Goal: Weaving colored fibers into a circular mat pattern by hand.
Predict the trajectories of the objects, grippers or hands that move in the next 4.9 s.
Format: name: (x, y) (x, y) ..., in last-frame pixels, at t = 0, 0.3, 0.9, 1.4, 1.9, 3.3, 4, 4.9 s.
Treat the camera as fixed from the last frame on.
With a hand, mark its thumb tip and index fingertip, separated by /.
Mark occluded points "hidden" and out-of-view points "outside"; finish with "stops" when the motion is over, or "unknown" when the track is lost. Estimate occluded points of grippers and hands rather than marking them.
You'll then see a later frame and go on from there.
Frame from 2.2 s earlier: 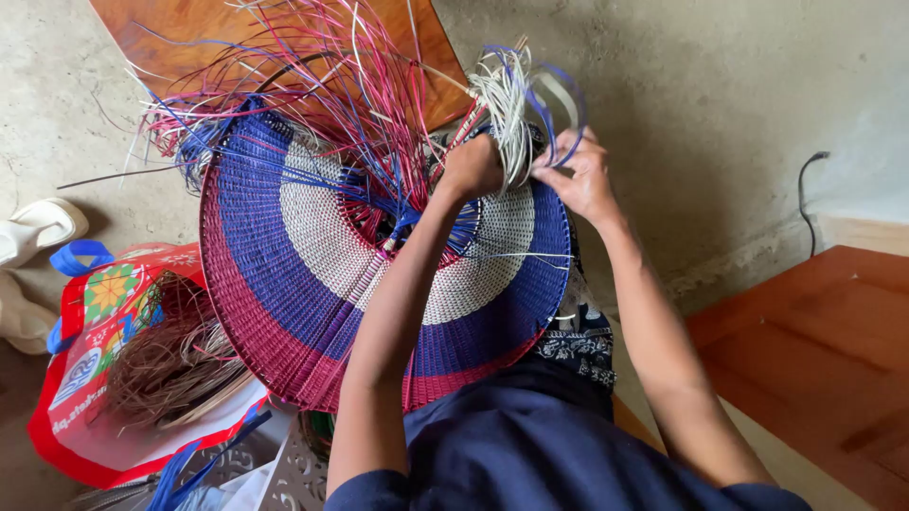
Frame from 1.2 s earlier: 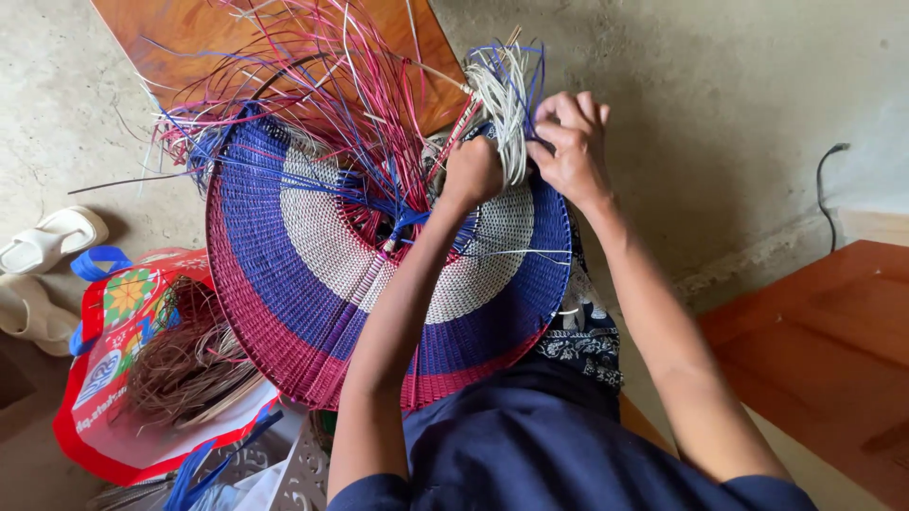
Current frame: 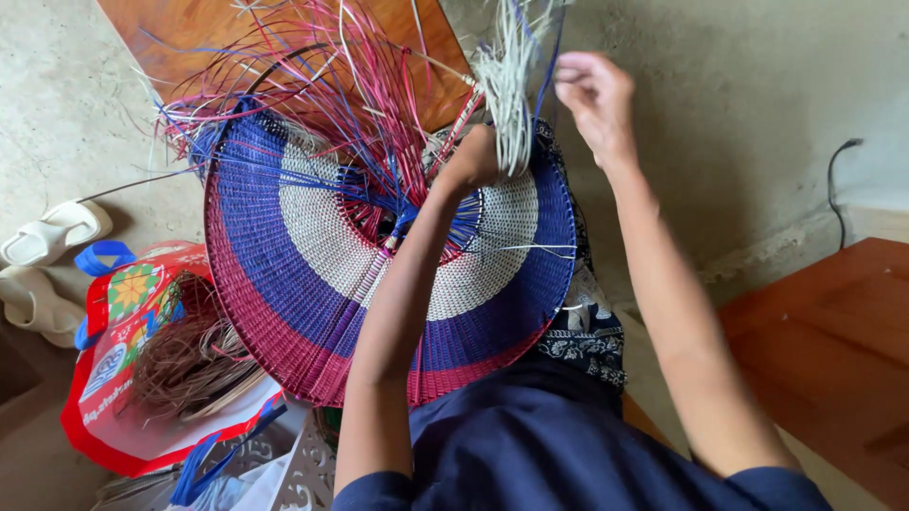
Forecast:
left hand: (518, 157)/(517, 155) (518, 156)/(513, 156) (520, 166)/(512, 165) (543, 159)/(534, 152) (530, 139)/(522, 139) (519, 136)/(502, 131) (541, 131)/(514, 127) (532, 129)/(525, 123)
right hand: (559, 86)/(559, 60) (527, 156)/(532, 141) (524, 162)/(526, 152) (526, 162)/(531, 161) (522, 140)/(525, 131) (519, 155)/(526, 150) (526, 144)/(534, 143) (531, 155)/(534, 150)

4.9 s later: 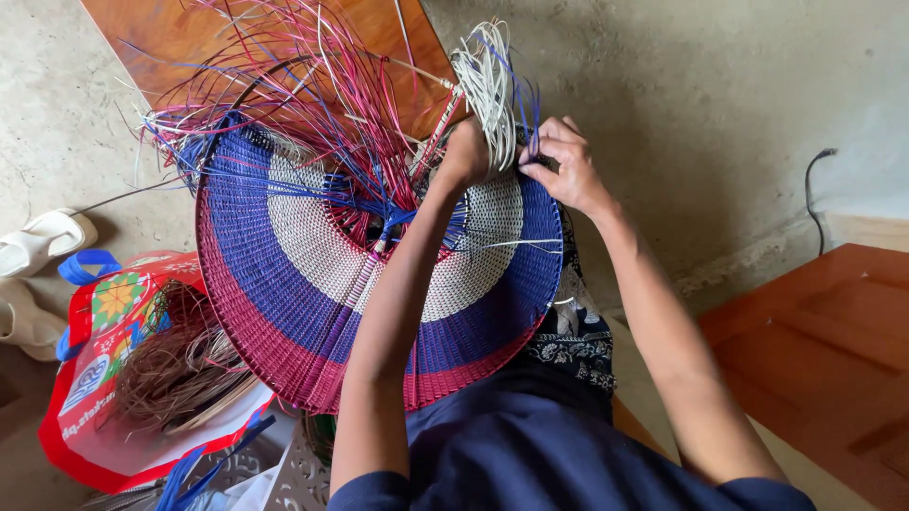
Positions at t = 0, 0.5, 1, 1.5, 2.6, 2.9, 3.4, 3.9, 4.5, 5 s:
bunch of white fibers: (491, 102) (488, 102) (491, 106) (489, 98) (488, 101) (495, 109) (488, 105) (510, 74) (558, 54) (618, 70)
left hand: (518, 141)/(511, 135) (522, 141)/(510, 129) (526, 151)/(511, 146) (514, 151)/(510, 135) (509, 159)/(501, 151) (496, 143)/(488, 139) (495, 127)/(490, 123) (549, 81)/(536, 65) (547, 92)/(539, 53) (510, 33)/(499, 3)
right hand: (517, 165)/(520, 160) (514, 143)/(519, 136) (523, 138)/(527, 134) (524, 164)/(530, 158) (499, 167)/(513, 93) (496, 188)/(527, 119) (496, 200)/(501, 181) (501, 198)/(510, 200) (582, 167)/(577, 164) (634, 225)/(622, 221)

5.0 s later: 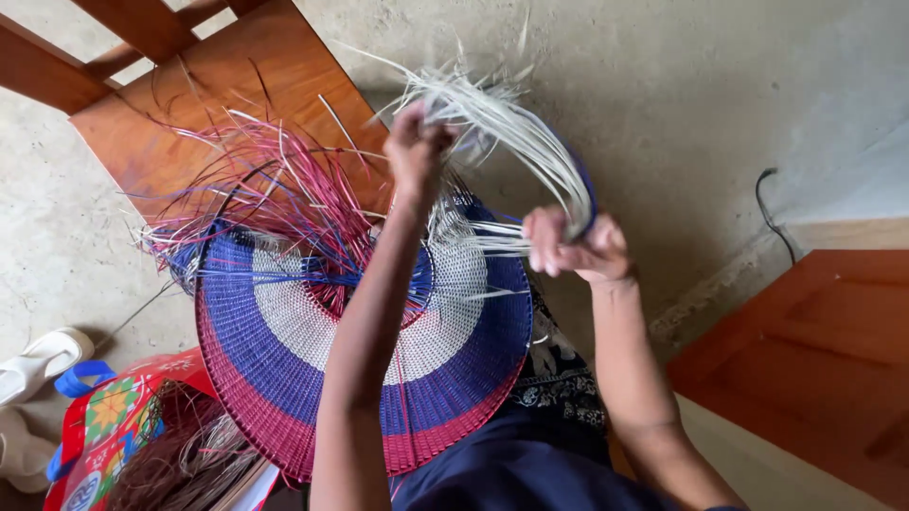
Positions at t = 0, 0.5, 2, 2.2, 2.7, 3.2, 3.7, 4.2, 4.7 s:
round woven mat with red, blue and white rings: (361, 318) (361, 318) (361, 318) (361, 318) (349, 335) (339, 345) (344, 330) (343, 321) (340, 319)
bunch of white fibers: (525, 139) (497, 171) (397, 332) (390, 392) (392, 405) (414, 387) (427, 333) (426, 344) (422, 345)
left hand: (443, 122)/(430, 102) (480, 202)/(482, 229) (378, 396)/(411, 412) (405, 462)/(409, 450) outside (229, 385)/(180, 394) (456, 231)/(438, 234) (466, 221)/(442, 229) (265, 44)/(263, 69)
right hand: (557, 258)/(546, 256) (497, 240)/(481, 265) (446, 153)/(446, 128) (419, 276)/(408, 259) (430, 377)/(425, 367) (413, 404)/(412, 395) (434, 297)/(445, 261) (427, 303)/(426, 291) (430, 301)/(429, 289)

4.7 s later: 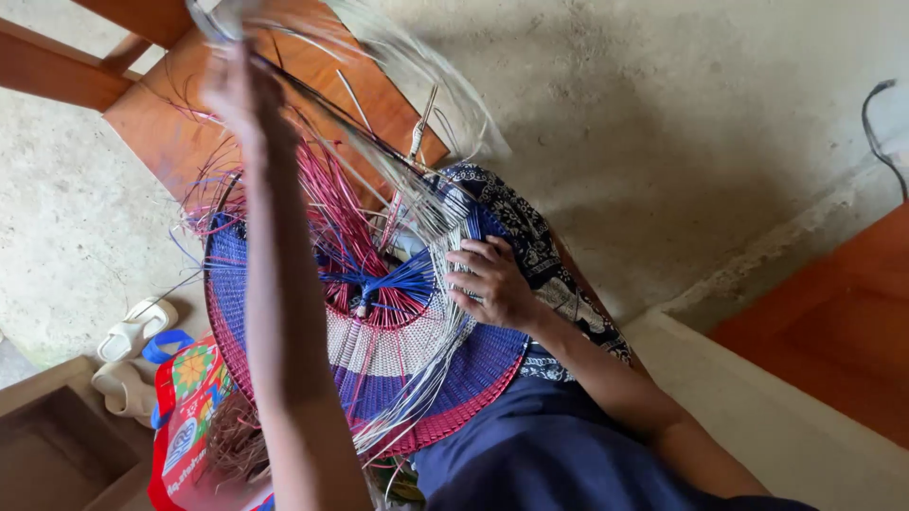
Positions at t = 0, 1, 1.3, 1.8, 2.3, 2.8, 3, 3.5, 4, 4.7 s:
long blue fiber strand: hidden hidden hidden hidden hidden hidden (485, 194) (706, 80) (472, 189) (375, 174)
left hand: (249, 36)/(251, 65) (471, 199)/(467, 191) (471, 201)/(468, 190) (474, 194)/(466, 188) (467, 189)/(461, 196) (465, 177)/(464, 181) (466, 186)/(467, 182) (459, 199)/(475, 196) (461, 205)/(463, 202) (473, 199)/(462, 185)
right hand: (449, 291)/(448, 277) (501, 230)/(501, 219) (501, 231)/(502, 218) (503, 230)/(502, 217) (504, 233)/(502, 224) (474, 190)/(481, 202) (485, 179)/(489, 177) (712, 70)/(698, 69) (479, 182)/(476, 188) (401, 222)/(406, 232)

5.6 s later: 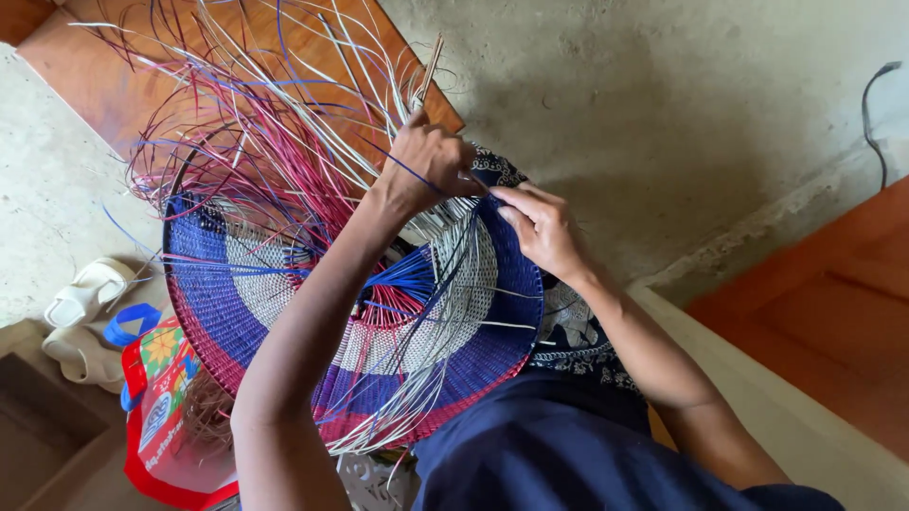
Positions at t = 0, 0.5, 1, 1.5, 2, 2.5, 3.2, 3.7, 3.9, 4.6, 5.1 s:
round woven mat with red, blue and white rings: (354, 304) (353, 306) (353, 308) (350, 308) (351, 307) (351, 310) (351, 314) (349, 313) (352, 314) (350, 317) (337, 330)
long blue fiber strand: (433, 182) (424, 178) (396, 117) (366, 52) (441, 142) (437, 146) (598, 123) (482, 139) (478, 154) (569, 122) (534, 181)
left hand: (485, 190)/(460, 177) (472, 185)/(460, 167) (486, 183)/(471, 181) (477, 192)/(469, 181) (481, 196)/(463, 178) (484, 190)/(478, 180) (477, 192)/(467, 186) (487, 197)/(466, 181) (479, 190)/(465, 174) (484, 188)/(476, 188) (435, 257)/(439, 255)
right hand: (499, 208)/(485, 193) (487, 178)/(486, 189) unknown

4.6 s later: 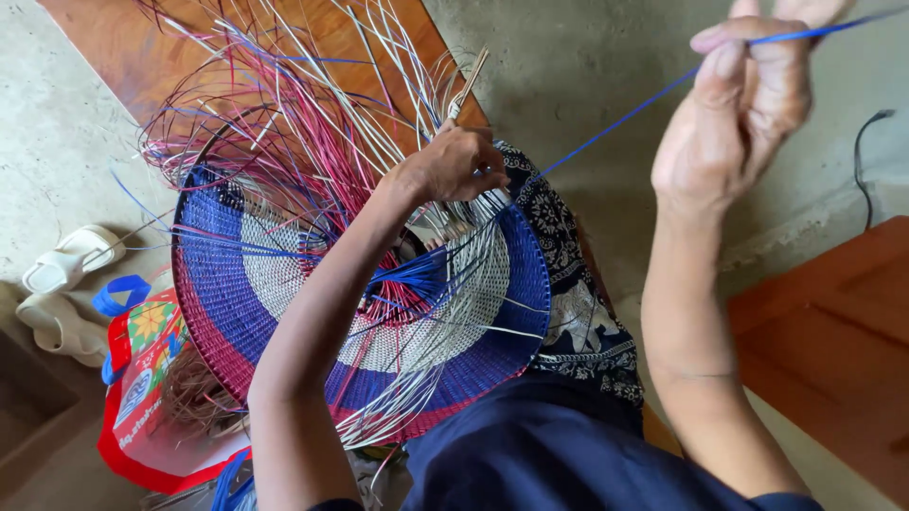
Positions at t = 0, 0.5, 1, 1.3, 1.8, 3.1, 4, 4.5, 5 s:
round woven mat with red, blue and white rings: (361, 301) (354, 310) (360, 321) (351, 310) (346, 314) (339, 314) (343, 312) (347, 304) (352, 300)
long blue fiber strand: (625, 118) (593, 170) (443, 318) (433, 307) (428, 259) hidden hidden hidden hidden
left hand: (507, 184)/(498, 184) (459, 246)/(463, 244) (454, 264)/(460, 269) (422, 261)/(420, 258) (416, 260)/(412, 260) (378, 219)/(379, 223) (415, 248)/(414, 248) (424, 245)/(417, 243) (358, 351)/(352, 348)
right hand: (718, 52)/(696, 57) (702, 107)/(667, 126) (329, 425)/(337, 419) (453, 210)/(446, 203) (495, 214)/(486, 200) (427, 250)/(427, 252) (441, 240)/(450, 244) (453, 237)/(468, 241) (450, 232)/(434, 224)

